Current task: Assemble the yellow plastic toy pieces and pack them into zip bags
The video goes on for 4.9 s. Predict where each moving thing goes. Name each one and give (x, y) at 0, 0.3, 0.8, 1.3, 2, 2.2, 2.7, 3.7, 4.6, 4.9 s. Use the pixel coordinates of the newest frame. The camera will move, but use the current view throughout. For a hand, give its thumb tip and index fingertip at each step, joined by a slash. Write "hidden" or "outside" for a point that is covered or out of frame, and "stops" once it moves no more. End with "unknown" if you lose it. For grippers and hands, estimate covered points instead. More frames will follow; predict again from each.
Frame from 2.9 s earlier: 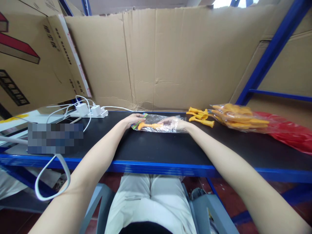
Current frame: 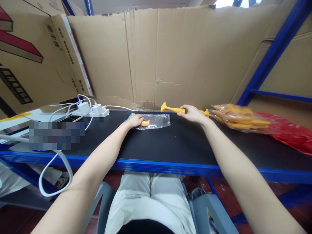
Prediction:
clear zip bag with colorful header: (150, 121) (150, 121) (150, 122) (152, 123) (159, 127) (159, 127) (159, 125) (157, 125) (156, 127) (155, 127)
yellow plastic toy piece: (143, 123) (144, 124) (145, 124) (146, 125) (153, 130) (154, 130) (153, 129) (151, 129) (149, 131) (148, 130)
yellow plastic toy piece: (174, 109) (171, 121) (173, 121) (165, 121) (160, 123) (159, 122) (157, 121) (154, 119) stops
left hand: (143, 118)/(145, 117) (145, 118)/(147, 116) (145, 118)/(146, 116) (149, 119)/(149, 117) (158, 122)/(158, 120) (160, 123)/(160, 120) (158, 122)/(158, 118) (156, 121)/(156, 118) stops
right hand: (179, 114)/(179, 112) (177, 123)/(176, 120) (179, 125)/(179, 122) (171, 125)/(170, 124) (164, 127)/(161, 123) (163, 125)/(161, 122) (162, 118)/(163, 120) (160, 127)/(158, 127) (158, 134)/(155, 132) (156, 133)/(153, 131)

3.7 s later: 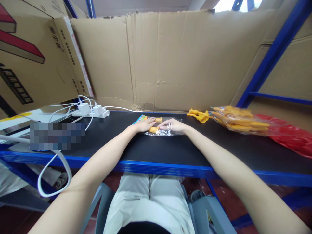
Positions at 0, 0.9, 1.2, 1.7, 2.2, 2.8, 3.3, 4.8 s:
clear zip bag with colorful header: (157, 126) (156, 128) (155, 128) (147, 122) (147, 122) (147, 122) (148, 123) (155, 127)
yellow plastic toy piece: (150, 130) (149, 132) (147, 131) (139, 127) (139, 127) (139, 127) (140, 128) (144, 132)
yellow plastic toy piece: (154, 120) (155, 122) (154, 121) (144, 118) (143, 118) (143, 118) (144, 118) (150, 123)
yellow plastic toy piece: (196, 116) (196, 116) (196, 116) (196, 116) (191, 119) (184, 123) (171, 123) (166, 123)
left hand: (156, 122)/(156, 119) (157, 122)/(158, 120) (155, 121)/(155, 119) (145, 118)/(145, 117) (146, 118)/(145, 117) (146, 118)/(146, 117) (148, 119)/(147, 117) (149, 116)/(149, 118)
right hand: (160, 128)/(158, 128) (157, 135)/(154, 133) (156, 134)/(152, 132) (193, 114)/(193, 108) unknown

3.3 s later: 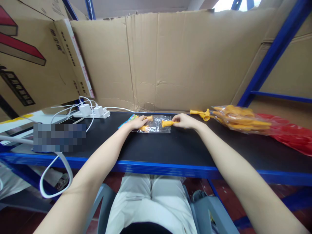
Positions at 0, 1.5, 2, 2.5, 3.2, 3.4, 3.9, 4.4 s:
clear zip bag with colorful header: (148, 124) (155, 128) (156, 128) (155, 127) (157, 128) (158, 128) (156, 126) (150, 122)
yellow plastic toy piece: (141, 128) (145, 132) (148, 132) (149, 131) (149, 132) (150, 132) (151, 130) (145, 126)
yellow plastic toy piece: (145, 119) (151, 124) (152, 122) (151, 121) hidden hidden hidden hidden
yellow plastic toy piece: (172, 124) (167, 123) (159, 126) (157, 125) (155, 124) (156, 123) (155, 123) hidden
left hand: (148, 119)/(147, 118) (150, 116)/(150, 119) (149, 113)/(151, 115) (147, 112)/(148, 115) (152, 122)/(152, 118) (153, 121)/(153, 118) (156, 123)/(153, 124) (147, 121)/(145, 122)
right hand: (174, 124)/(172, 123) (170, 126)/(169, 126) (165, 125)/(161, 122) (168, 125)/(166, 123) (159, 129)/(157, 129) (158, 129)/(155, 128) (158, 127)/(155, 123) (194, 112)/(194, 107)

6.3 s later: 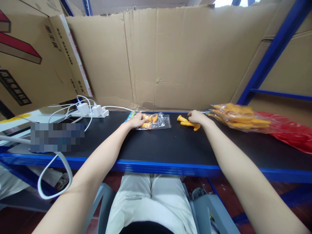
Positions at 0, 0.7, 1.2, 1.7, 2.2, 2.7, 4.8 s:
yellow plastic toy piece: (187, 120) (183, 110) (165, 120) (166, 120) (164, 119) (159, 122) hidden
yellow plastic toy piece: (191, 124) (191, 124) (191, 124) (191, 124) (191, 124) (191, 124) (175, 123)
left hand: (146, 120)/(143, 121) (146, 120)/(144, 121) (149, 120)/(147, 121) (146, 111)/(145, 114) (148, 118)/(148, 120) (149, 117)/(150, 117) (146, 112)/(147, 116)
right hand: (190, 120)/(187, 117) (186, 114)/(183, 110) (171, 122)/(168, 120) (165, 122)/(163, 119) (168, 122)/(166, 120) (164, 126)/(162, 123) (176, 125)/(173, 124)

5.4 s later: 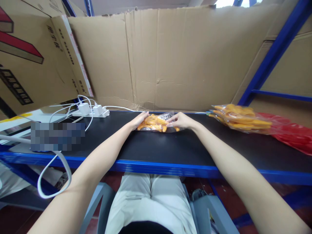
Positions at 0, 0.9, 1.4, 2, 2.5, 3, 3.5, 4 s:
clear zip bag with colorful header: (156, 122) (156, 123) (156, 124) (156, 124) (156, 122) (156, 123) (153, 121) (162, 127)
yellow plastic toy piece: (168, 124) (165, 125) (161, 125) (164, 125) hidden hidden hidden hidden
left hand: (149, 111)/(150, 116) (156, 118)/(156, 117) (155, 117)/(156, 117) (149, 114)/(149, 113) (148, 109)/(148, 111) (150, 117)/(151, 113) (146, 113)/(147, 118) (148, 114)/(149, 117)
right hand: (167, 126)/(166, 125) (164, 126)/(166, 127) (161, 125)/(159, 124) (166, 123)/(170, 128) (165, 120)/(166, 122) (167, 119)/(168, 123) (168, 120)/(169, 122) (176, 115)/(178, 120)

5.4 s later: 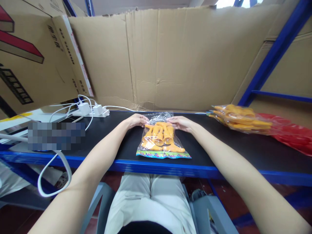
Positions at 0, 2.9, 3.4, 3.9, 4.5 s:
clear zip bag with colorful header: (160, 136) hidden hidden (243, 110) (243, 110)
left hand: (149, 123)/(148, 121) (148, 116)/(153, 108) (148, 116)/(154, 109) (148, 123)/(150, 122) (103, 100)/(94, 94)

